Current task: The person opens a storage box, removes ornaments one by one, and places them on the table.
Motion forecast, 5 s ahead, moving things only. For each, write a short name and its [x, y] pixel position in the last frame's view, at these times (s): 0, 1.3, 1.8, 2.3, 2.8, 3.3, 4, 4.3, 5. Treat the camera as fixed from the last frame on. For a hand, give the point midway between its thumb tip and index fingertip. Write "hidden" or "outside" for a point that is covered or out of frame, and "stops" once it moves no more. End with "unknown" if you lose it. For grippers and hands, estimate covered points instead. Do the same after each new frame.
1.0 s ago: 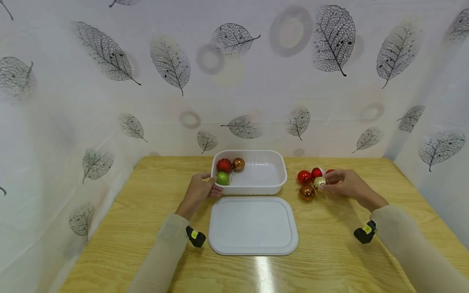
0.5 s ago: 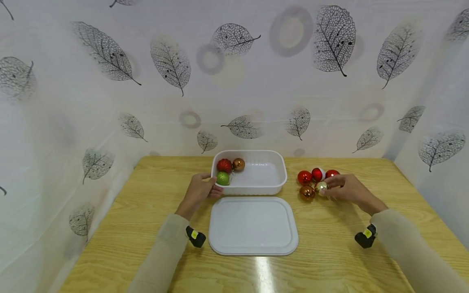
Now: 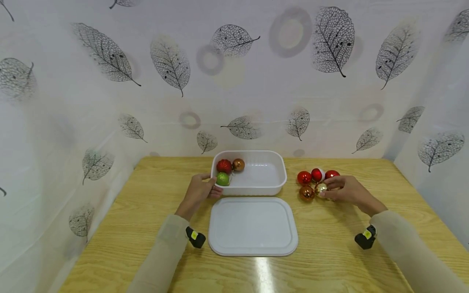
right hand: [321, 190] [296, 162] [263, 168] [239, 176] [229, 178] [227, 178] [222, 178] [222, 179] [226, 176]

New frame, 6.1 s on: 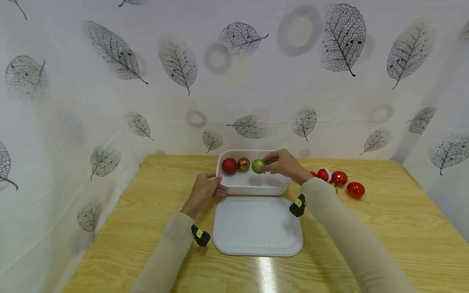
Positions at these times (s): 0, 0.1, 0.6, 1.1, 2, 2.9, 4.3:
green glitter ball ornament: [259, 166] [261, 165] [276, 161] [299, 163] [340, 177] [348, 198] [347, 201]
right hand: [260, 166] [262, 164] [278, 161] [301, 161] [344, 176] [355, 197] [355, 188]

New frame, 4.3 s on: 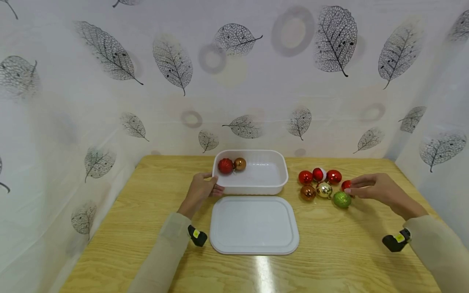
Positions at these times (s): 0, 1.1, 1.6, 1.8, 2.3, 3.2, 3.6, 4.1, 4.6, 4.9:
shiny copper ball ornament: [240, 164] [240, 164] [240, 164] [240, 164] [240, 164] [240, 165] [244, 162] [249, 159] [259, 155] [268, 153]
right hand: [349, 187] [286, 166] [263, 167] [256, 167] [245, 165] [239, 164] [242, 162] [249, 158] [259, 154] [268, 154]

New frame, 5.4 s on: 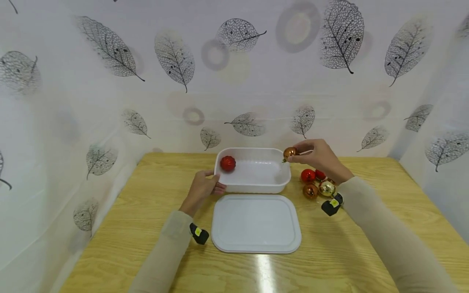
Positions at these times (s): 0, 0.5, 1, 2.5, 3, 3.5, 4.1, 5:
shiny copper ball ornament: [290, 154] [309, 165] [321, 180] [322, 204] stops
right hand: [290, 154] [309, 164] [322, 179] [323, 205] [325, 202] [316, 185] [282, 170] [237, 165]

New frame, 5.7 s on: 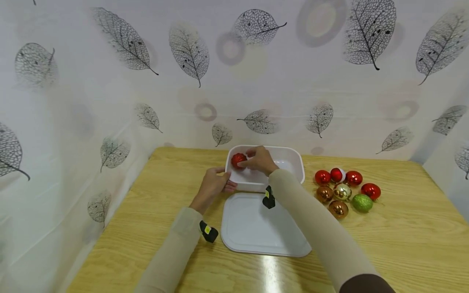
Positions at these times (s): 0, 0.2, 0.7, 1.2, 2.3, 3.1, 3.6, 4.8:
textured red ball ornament: [239, 161] [239, 161] [239, 161] [246, 157] [276, 151] [322, 164] [356, 186] [362, 217]
right hand: [241, 159] [240, 160] [240, 160] [247, 156] [277, 151] [325, 162] [361, 186] [368, 218]

